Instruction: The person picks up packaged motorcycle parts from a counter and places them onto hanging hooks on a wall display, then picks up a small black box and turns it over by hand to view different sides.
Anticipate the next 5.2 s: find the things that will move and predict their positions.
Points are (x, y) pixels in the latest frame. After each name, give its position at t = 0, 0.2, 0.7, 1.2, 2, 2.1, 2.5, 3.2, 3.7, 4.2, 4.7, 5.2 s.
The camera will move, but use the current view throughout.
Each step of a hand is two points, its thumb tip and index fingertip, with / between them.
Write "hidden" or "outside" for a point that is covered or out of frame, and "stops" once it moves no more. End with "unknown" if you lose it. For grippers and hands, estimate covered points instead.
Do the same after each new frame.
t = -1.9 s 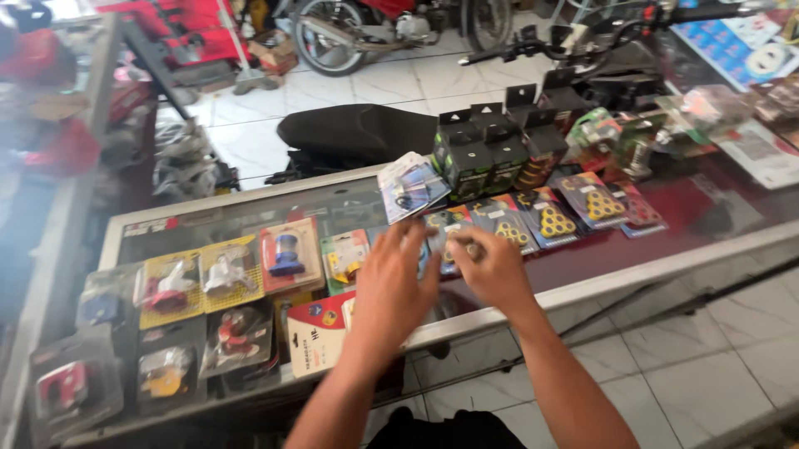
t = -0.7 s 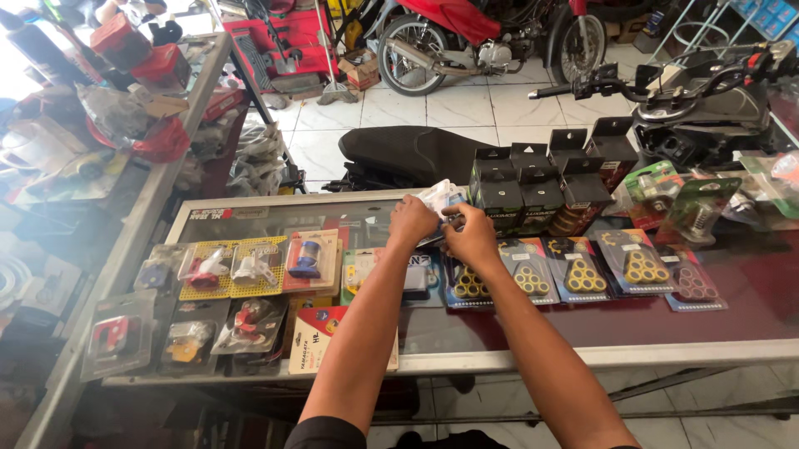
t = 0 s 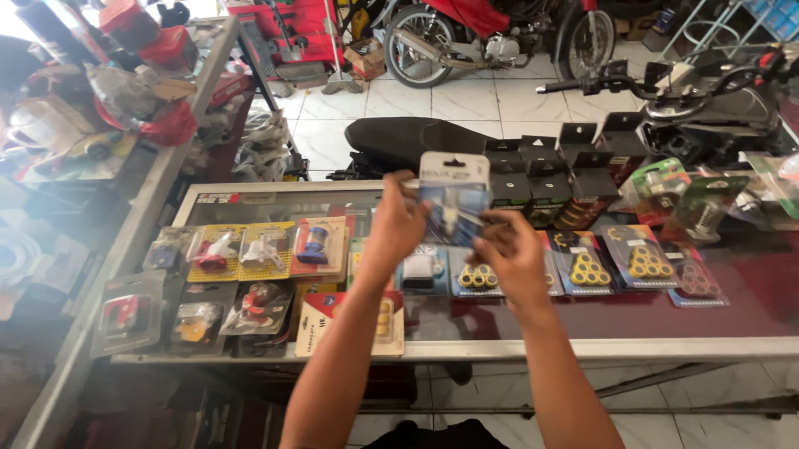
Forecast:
blue and white Neolux LED bulb pack: (452, 200) (472, 238) (544, 329) (634, 424) outside outside outside hidden hidden hidden hidden hidden
left hand: (429, 204)/(413, 182) (453, 250)/(443, 233) (528, 331)/(535, 332) (612, 420)/(617, 428) outside outside outside unknown
right hand: (474, 242)/(480, 217) (501, 275)/(509, 247) (561, 361)/(562, 346) outside outside outside outside unknown

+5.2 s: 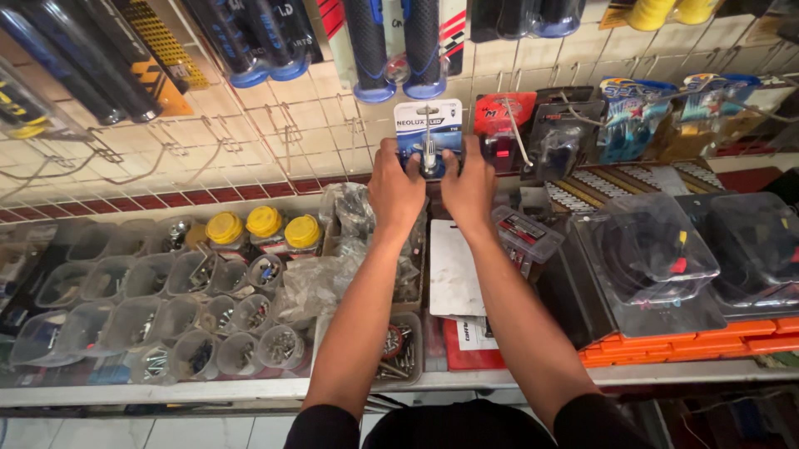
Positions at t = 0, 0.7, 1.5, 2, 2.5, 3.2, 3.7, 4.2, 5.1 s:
blue and white Neolux LED bulb pack: (428, 138) (432, 137) (451, 138) (451, 138) (451, 138) hidden hidden hidden hidden
left hand: (415, 156)/(398, 144) (415, 154)/(391, 146) (392, 258)/(375, 230) (332, 362)/(316, 343) (373, 430)/(347, 415) outside outside outside unknown
right hand: (448, 152)/(457, 143) (443, 158)/(464, 154) (408, 254)/(413, 232) (369, 362)/(361, 329) (395, 436)/(375, 404) outside outside outside unknown

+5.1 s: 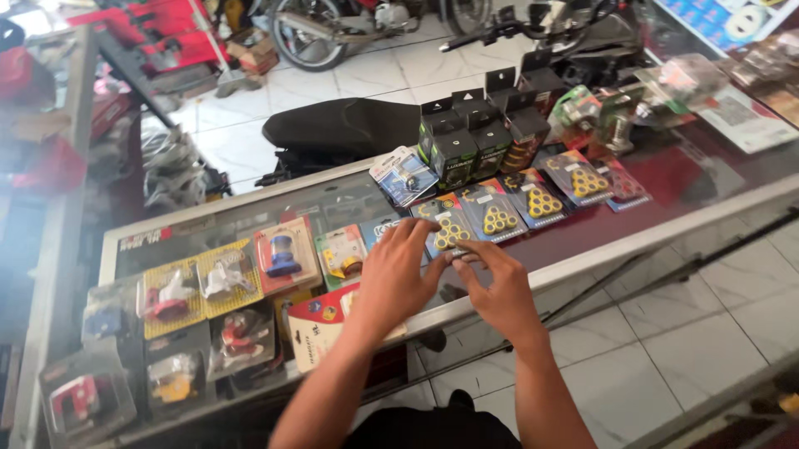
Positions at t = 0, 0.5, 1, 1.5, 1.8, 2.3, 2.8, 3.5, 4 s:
blue and white Neolux LED bulb pack: (404, 176) (378, 151) (382, 152) (396, 144) (415, 183) (424, 217) (480, 259) (660, 355) outside
left hand: (446, 258)/(437, 228) (400, 185)/(392, 152) (395, 181)/(388, 155) (405, 182)/(401, 153) (424, 233)/(425, 200) (445, 269)/(440, 237) (466, 283)/(454, 263) (634, 358)/(637, 357) outside
right hand: (456, 262)/(457, 241) (423, 200)/(425, 180) (428, 204)/(429, 186) (431, 206)/(431, 187) (444, 212)/(435, 206) (459, 240)/(446, 236) (515, 281)/(499, 276) (688, 379)/(666, 368) outside

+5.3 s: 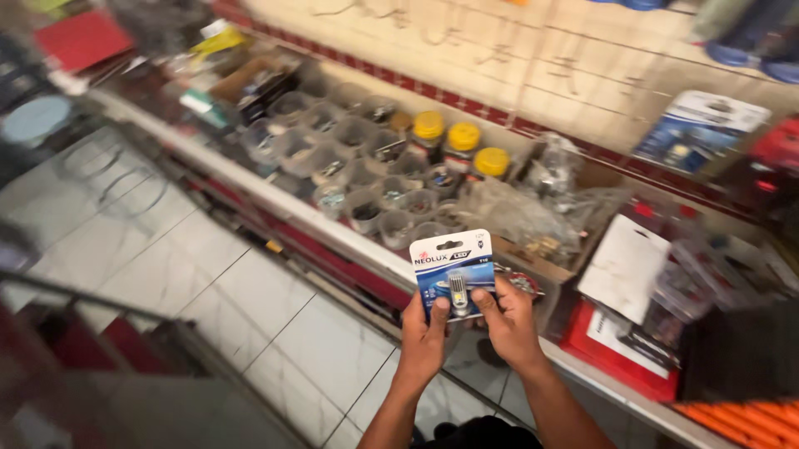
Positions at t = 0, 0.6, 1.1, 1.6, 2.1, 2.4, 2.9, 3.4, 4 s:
blue and white Neolux LED bulb pack: (456, 276) (559, 273) (644, 255) (692, 213) (697, 176) (705, 156) (716, 140) (718, 141) (706, 137)
left hand: (444, 296)/(451, 289) (567, 285)/(570, 276) (685, 267)/(677, 264) (741, 223)/(725, 215) (725, 178)/(711, 167) (730, 152)/(715, 142) (728, 144)/(718, 117) (729, 145)/(718, 124) (720, 158)/(709, 132)
right hand: (475, 288)/(465, 285) (602, 290)/(586, 284) (719, 281)/(703, 277) (766, 245)/(764, 234) (750, 194)/(770, 183) (763, 168)/(796, 155) (770, 155)/outside (768, 156)/(793, 151) (758, 176)/(797, 164)

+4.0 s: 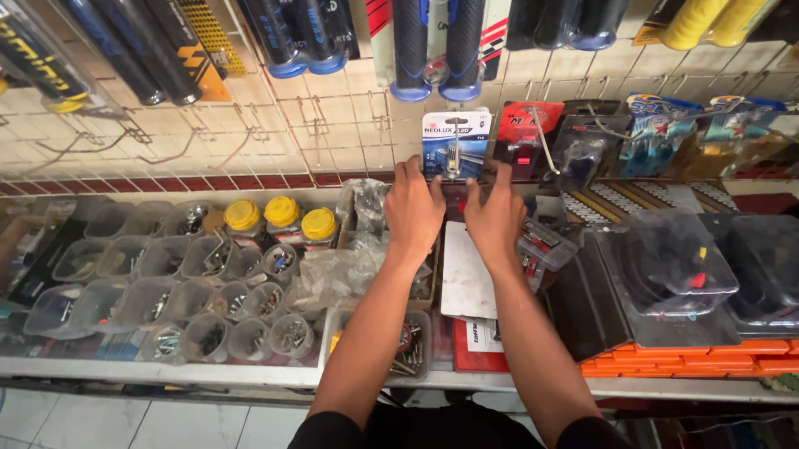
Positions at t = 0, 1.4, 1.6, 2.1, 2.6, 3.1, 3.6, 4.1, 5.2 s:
left hand: (437, 179)/(418, 161) (325, 422)/(292, 396) outside outside outside outside unknown
right hand: (472, 181)/(491, 162) (329, 405)/(313, 373) outside/(276, 443) outside outside outside outside unknown

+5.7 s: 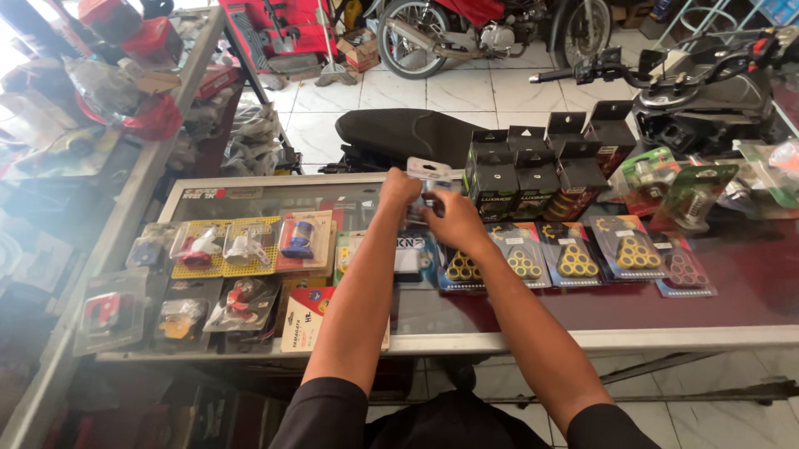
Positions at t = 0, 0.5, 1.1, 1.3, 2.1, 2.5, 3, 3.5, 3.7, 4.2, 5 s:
blue and white Neolux LED bulb pack: (432, 188) (435, 180) (459, 275) (483, 312) outside outside outside outside outside outside hidden
left hand: (414, 184)/(408, 181) (417, 177)/(410, 165) (444, 284)/(452, 278) (467, 315)/(477, 312) (593, 446)/(608, 441) outside outside outside outside outside unknown
right hand: (420, 211)/(425, 196) (461, 194)/(468, 183) (480, 283)/(476, 280) (504, 323)/(499, 314) outside outside outside outside outside outside unknown

